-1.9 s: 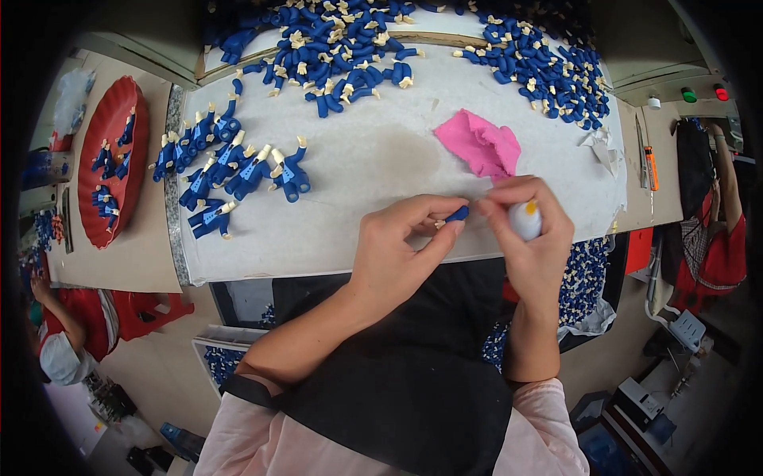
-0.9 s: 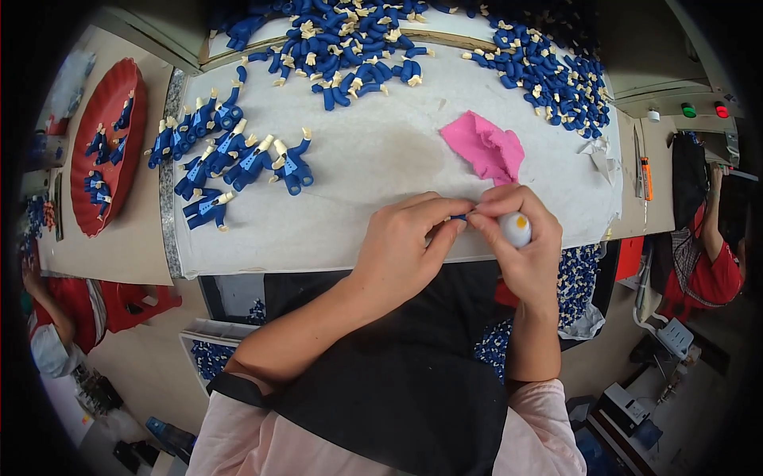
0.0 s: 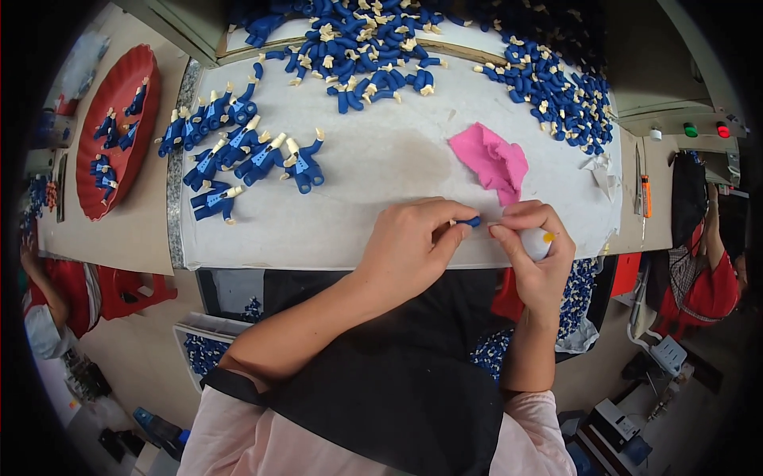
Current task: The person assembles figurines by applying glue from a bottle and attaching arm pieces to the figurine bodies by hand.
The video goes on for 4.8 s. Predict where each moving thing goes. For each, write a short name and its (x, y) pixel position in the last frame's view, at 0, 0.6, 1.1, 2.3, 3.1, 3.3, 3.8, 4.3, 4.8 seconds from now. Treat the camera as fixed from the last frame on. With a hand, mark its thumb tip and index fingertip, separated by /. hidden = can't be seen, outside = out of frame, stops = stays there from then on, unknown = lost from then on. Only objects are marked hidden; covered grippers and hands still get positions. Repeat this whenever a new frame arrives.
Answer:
white glue bottle with yellow nozzle: (535, 243) (521, 227) (566, 234) (520, 244) (510, 234) (514, 241) (543, 232) (550, 246) (514, 257)
blue figurine arm piece: (471, 221) (462, 229) (459, 210) (462, 231) (470, 231) (471, 240) (459, 224) (464, 222) (472, 224)
small red scraper blade: hidden (478, 232) (530, 211) (533, 210) (533, 210) (533, 210) (529, 209) hidden hidden
left hand: (461, 229)/(465, 222) (463, 236)/(455, 213) (454, 221)/(441, 197) (452, 241)/(453, 225) (456, 242)/(457, 229) (457, 246)/(460, 234) (451, 236)/(453, 220) (456, 231)/(461, 215) (458, 234)/(465, 217)
right hand: (493, 226)/(504, 222) (479, 213)/(481, 215) (539, 209)/(544, 203) (479, 225)/(474, 219) (480, 207)/(482, 223) (480, 213)/(483, 231) (530, 220)/(539, 205) (521, 226)/(535, 227) (481, 229)/(499, 235)

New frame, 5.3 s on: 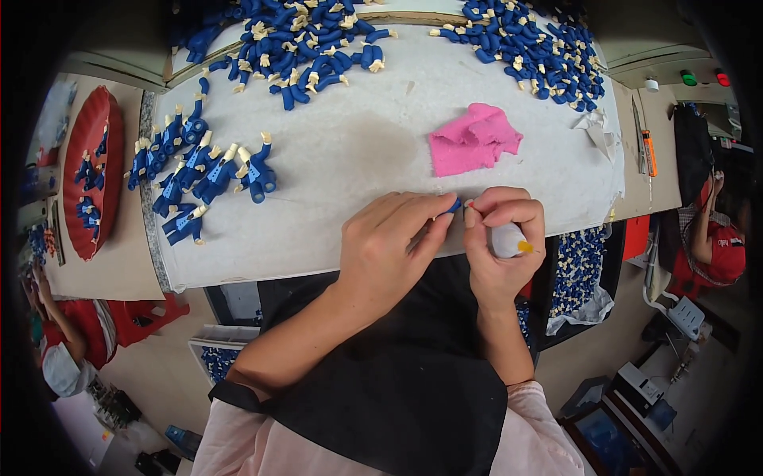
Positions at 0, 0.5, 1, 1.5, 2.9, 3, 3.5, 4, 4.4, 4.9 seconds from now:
white glue bottle with yellow nozzle: (508, 240) (501, 243) (503, 236) (503, 234) (546, 183) (553, 191) (501, 175) (458, 183) (467, 151) (467, 151)
blue figurine arm piece: (453, 207) (454, 210) (456, 205) (452, 201) hidden hidden (401, 110) stops
pink cloth: (473, 139) (473, 139) (473, 139) (473, 139) (498, 164) (497, 160) (521, 154) stops
left hand: (441, 218)/(444, 201) (441, 219)/(444, 202) (443, 216)/(446, 199) (437, 212)/(440, 197) (432, 146)/(426, 147) (433, 133)/(427, 128) (327, 76)/(321, 44) outside outside outside
right hand: (466, 212)/(486, 215) (460, 213)/(483, 220) (466, 207)/(489, 214) (468, 210)/(488, 217) (530, 177)/(533, 154) (538, 174)/(540, 155) (459, 172)/(465, 150) (425, 189)/(423, 171) (428, 148)/(432, 137) (425, 144)/(431, 129)

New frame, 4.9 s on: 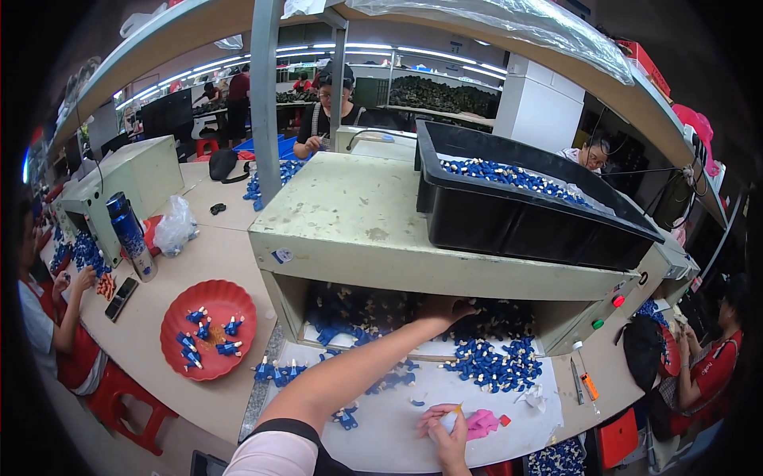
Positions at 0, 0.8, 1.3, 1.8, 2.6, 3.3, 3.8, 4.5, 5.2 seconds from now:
white glue bottle with yellow nozzle: (449, 421) (468, 439) (468, 437) (476, 438) (473, 452) (448, 465) (443, 465) stops
blue figurine body: hidden (406, 437) (427, 432) (412, 432) (411, 444) stops
left hand: (473, 306)/(466, 296) (406, 419)/(426, 414) (423, 428)/(433, 404) (404, 436)/(408, 407) (405, 447)/(412, 421) stops
right hand: (429, 418)/(433, 412) (459, 442)/(472, 418) (459, 439)/(467, 418) (469, 447)/(481, 415) (466, 460)/(490, 442) outside/(461, 460) outside/(458, 461) outside/(452, 463) outside/(451, 462)

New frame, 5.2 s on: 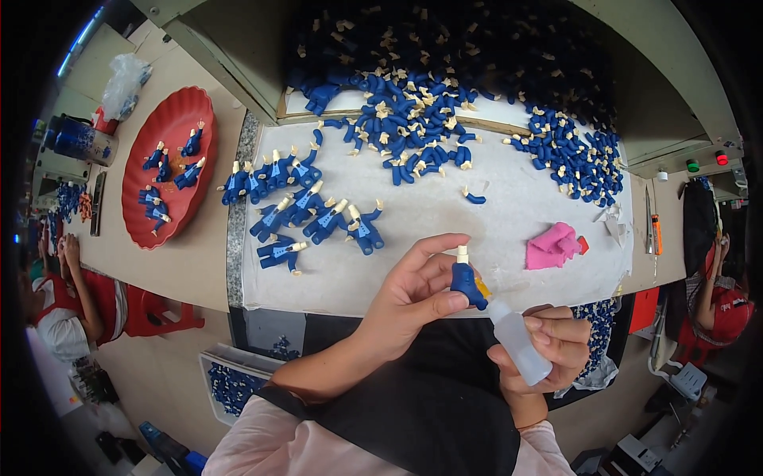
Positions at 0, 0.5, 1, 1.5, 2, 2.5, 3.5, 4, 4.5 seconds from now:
white glue bottle with yellow nozzle: (516, 340) (506, 348) (511, 344) (509, 343) (511, 344) (510, 344) (570, 207) (491, 158) (493, 166)
blue figurine body: (465, 281) (459, 275) (467, 281) (466, 279) (467, 279) (463, 275) (448, 270) (430, 274) (433, 273)
left hand: (465, 301)/(462, 238) (464, 298)/(460, 235) (466, 301)/(472, 237) (466, 301)/(472, 238) (465, 301)/(471, 239) (465, 297)/(465, 234) (441, 281)/(443, 227) (425, 285)/(425, 231) unknown
right hand: (477, 358)/(536, 338) (468, 361)/(522, 344) (469, 359)/(525, 341) (471, 358)/(525, 337) (470, 360)/(525, 338) (471, 359)/(527, 339) (553, 209)/(565, 190) (475, 165)/(478, 145) (480, 166)/(481, 150)

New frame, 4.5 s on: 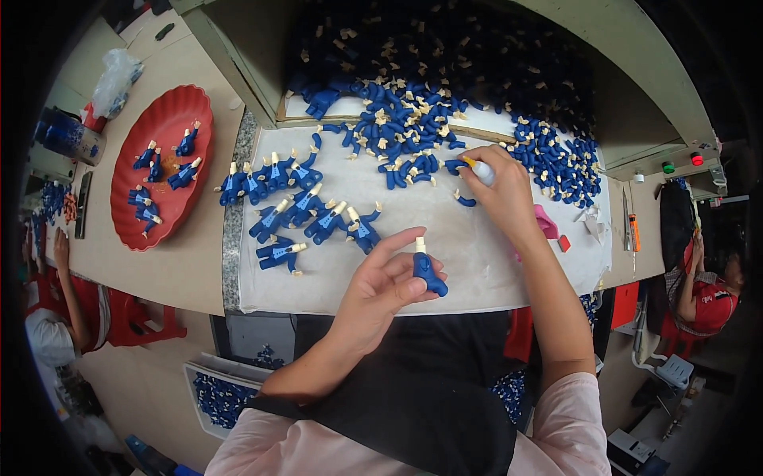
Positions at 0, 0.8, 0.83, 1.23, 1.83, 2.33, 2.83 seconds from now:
white glue bottle with yellow nozzle: (482, 171) (536, 238) (535, 243) (519, 282) (503, 291) (506, 289) (524, 190)
blue figurine arm piece: (455, 164) (488, 223) (485, 229) (474, 271) (464, 263) (470, 262) (467, 191)
right hand: (469, 171)/(470, 156) (494, 233)/(496, 219) (490, 243)/(492, 228) (483, 274)/(487, 263) (472, 271)/(477, 259) (474, 272)/(481, 259) (503, 185)/(506, 171)

